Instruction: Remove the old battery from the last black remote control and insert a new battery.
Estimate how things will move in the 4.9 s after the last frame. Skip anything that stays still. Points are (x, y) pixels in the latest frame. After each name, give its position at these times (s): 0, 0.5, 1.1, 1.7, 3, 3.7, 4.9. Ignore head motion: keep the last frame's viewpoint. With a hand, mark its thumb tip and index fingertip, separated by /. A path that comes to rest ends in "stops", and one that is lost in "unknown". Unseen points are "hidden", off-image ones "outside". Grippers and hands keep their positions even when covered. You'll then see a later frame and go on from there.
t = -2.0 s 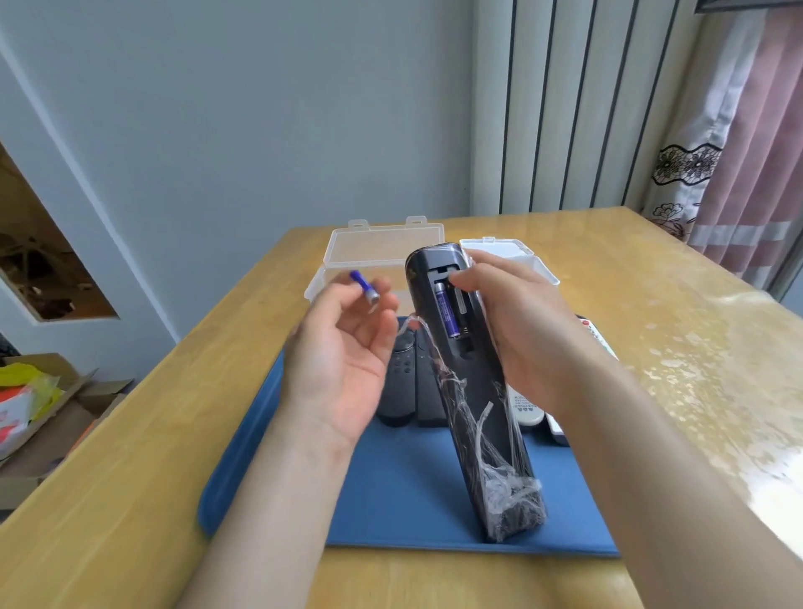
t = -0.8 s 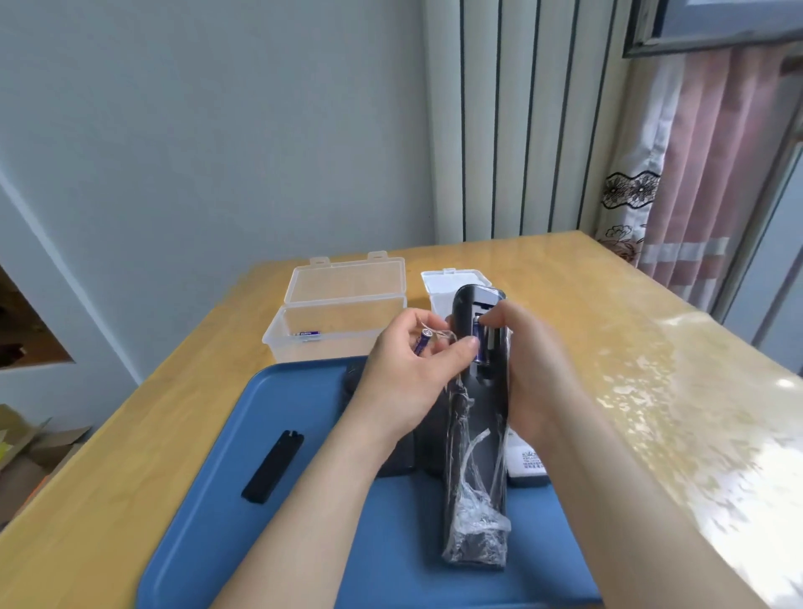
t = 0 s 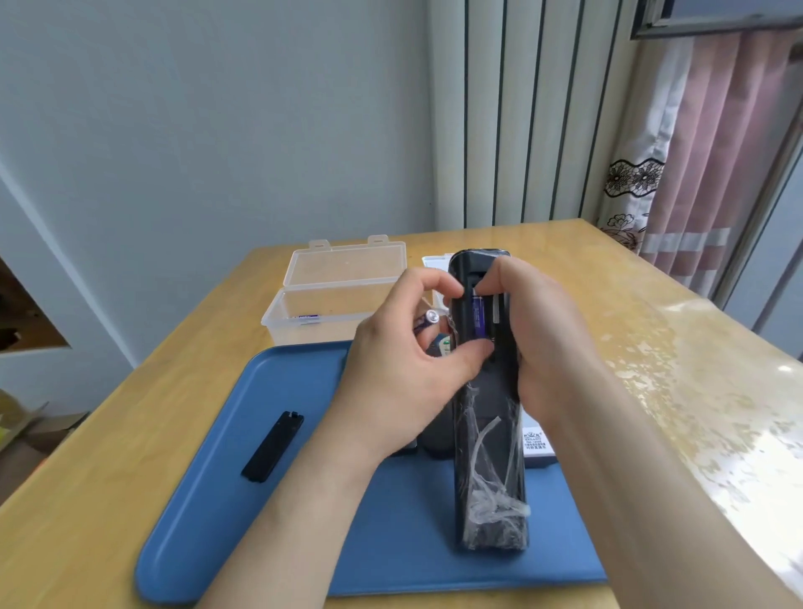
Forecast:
black remote in plastic wrap: (487, 396) (474, 406) (459, 404) (474, 388) (436, 262) (451, 264) (518, 290)
purple battery: (425, 323) (407, 316) hidden hidden hidden hidden hidden
purple battery: (479, 316) (465, 319) (460, 326) (463, 311) (442, 333) (462, 353) hidden
left hand: (487, 342)/(465, 299) (478, 349)/(458, 295) (405, 322)/(421, 310) (472, 240)/(473, 235) (417, 338)/(408, 302) (441, 354)/(452, 310) (442, 264)/(453, 246)
right hand: (473, 296)/(468, 300) (466, 309)/(435, 306) (460, 350)/(445, 326) (458, 341)/(451, 299) (439, 312)/(411, 317) (476, 346)/(445, 323) (512, 330)/(497, 307)

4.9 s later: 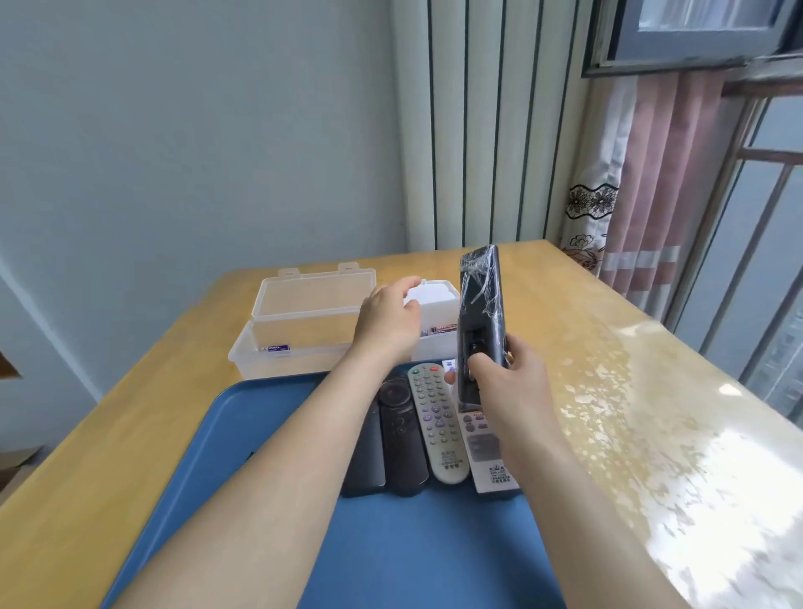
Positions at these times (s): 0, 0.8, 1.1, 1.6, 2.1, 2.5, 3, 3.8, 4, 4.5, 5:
black remote in plastic wrap: (481, 324) (380, 291) (380, 293) (388, 305) (385, 305) (389, 294) (355, 304) (383, 355) (390, 345) (387, 349) (397, 343)
blue battery: (276, 348) hidden hidden hidden hidden (342, 303) (317, 360) (373, 386) (377, 385) (353, 381) (378, 389)
left hand: (409, 296)/(420, 276) (282, 340)/(304, 346) (273, 343)/(276, 349) (360, 335)/(367, 340) (359, 349)/(369, 346) (334, 298)/(341, 287) (312, 333)/(328, 332) (370, 372)/(364, 358) (376, 373)/(356, 376) (371, 366)/(346, 360) (392, 385)/(385, 374)
right hand: (476, 363)/(462, 341) (387, 323)/(375, 309) (386, 318)/(378, 316) (397, 333)/(384, 320) (394, 330)/(383, 322) (387, 316)/(383, 308) (372, 313)/(344, 317) (380, 388)/(367, 365) (385, 382)/(374, 359) (372, 382)/(370, 356) (413, 346)/(384, 356)

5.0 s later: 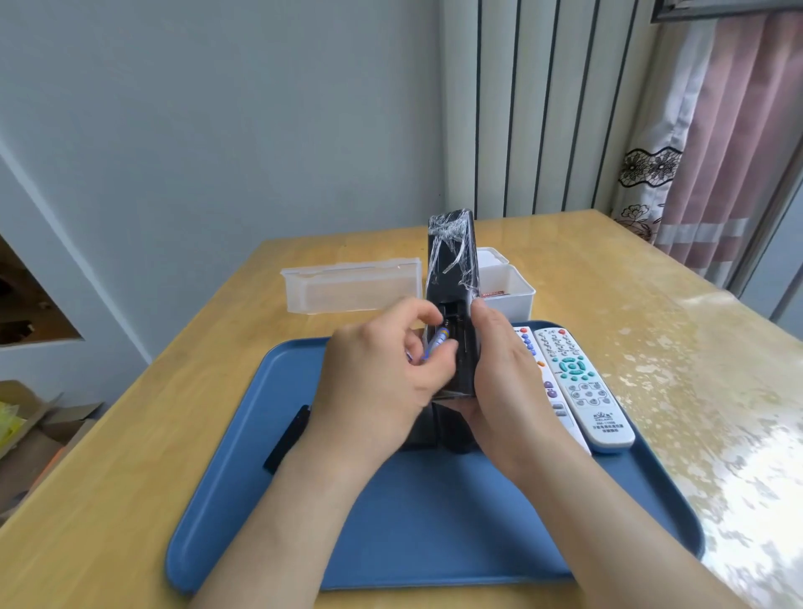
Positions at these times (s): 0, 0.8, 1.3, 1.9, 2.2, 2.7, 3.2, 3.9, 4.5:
black remote in plastic wrap: (453, 299) (452, 300) (434, 297) (442, 308) (444, 306) (441, 305) (432, 303) (434, 308) (455, 294)
blue battery: (435, 343) (447, 344) (431, 341) (443, 342) (444, 346) (442, 353) (440, 361) hidden hidden
blue battery: hidden hidden hidden (390, 352) (399, 335) (420, 334) (433, 330) (448, 322) (461, 315)
left hand: (451, 339)/(444, 327) (454, 355)/(451, 323) (430, 358)/(412, 322) (406, 363)/(408, 296) (396, 302)/(398, 286) (419, 328)/(448, 304) (454, 338)/(446, 307) (453, 332)/(444, 330) (437, 337)/(452, 321)
right hand: (470, 302)/(438, 313) (471, 301)/(438, 314) (434, 322)/(417, 313) (434, 354)/(421, 320) (443, 331)/(429, 328) (461, 307)/(425, 312) (455, 307)/(419, 314) (461, 302)/(424, 321) (452, 322)/(438, 310)

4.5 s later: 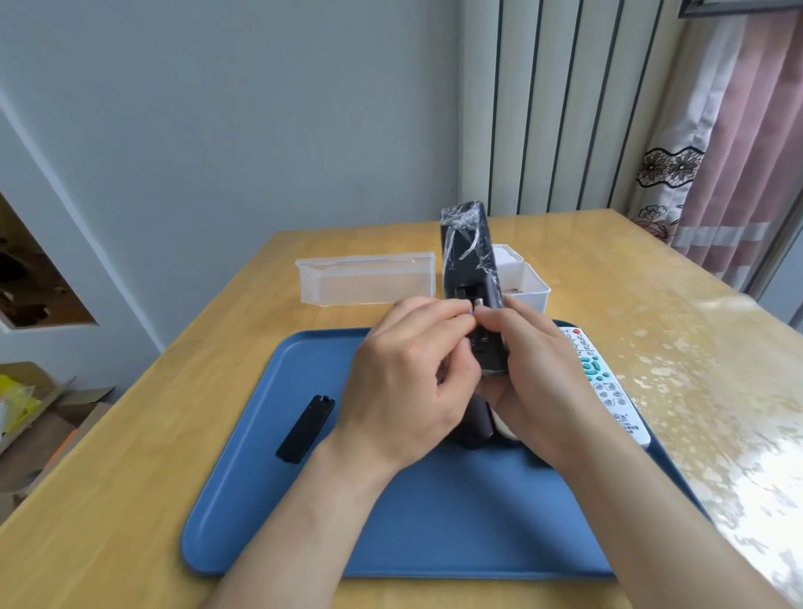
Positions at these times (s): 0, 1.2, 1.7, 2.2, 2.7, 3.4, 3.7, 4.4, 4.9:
black remote in plastic wrap: (473, 289) (439, 311) (434, 309) (438, 308) (456, 306) (359, 330) (322, 385) (346, 413) (348, 400)
blue battery: (478, 310) (456, 345) hidden hidden hidden hidden hidden hidden hidden
black battery cover: (305, 428) (415, 335) (434, 350) (446, 349) (458, 355) hidden hidden hidden hidden
left hand: (454, 332)/(469, 317) (423, 305)/(398, 292) (455, 326)/(424, 305) (466, 337)/(451, 298) (460, 322)/(452, 308) (353, 319)/(361, 293) (312, 357)/(333, 329) (331, 354)/(354, 335) (324, 238)/(326, 255)
right hand: (469, 317)/(455, 305) (475, 293)/(420, 314) (480, 283)/(415, 307) (485, 292)/(426, 304) (466, 308)/(437, 315) (393, 363)/(368, 314) (363, 393)/(351, 343) (405, 308)/(400, 274) (404, 268)/(423, 271)

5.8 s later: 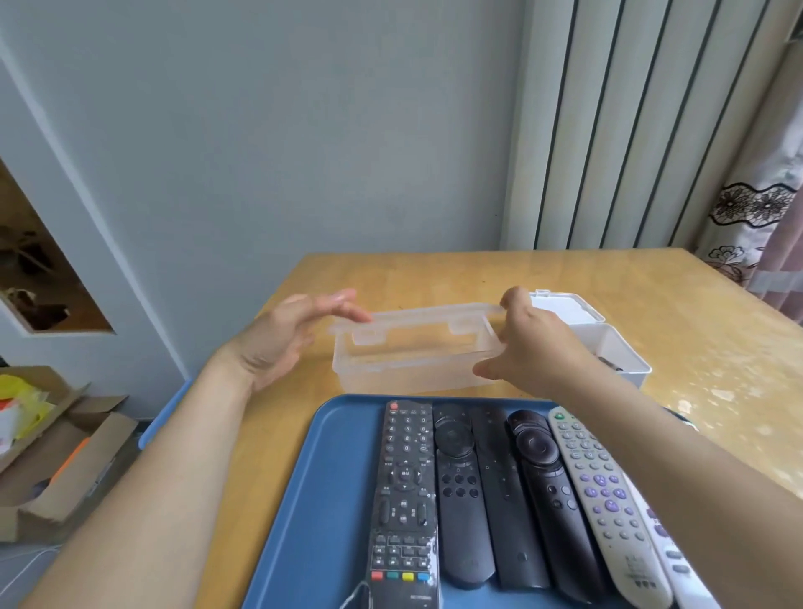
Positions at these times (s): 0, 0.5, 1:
left hand: (354, 317)/(374, 329) (395, 366)/(398, 327) (539, 280)/(521, 284)
right hand: (475, 370)/(505, 317) (460, 349)/(467, 335) (622, 324)/(622, 323)

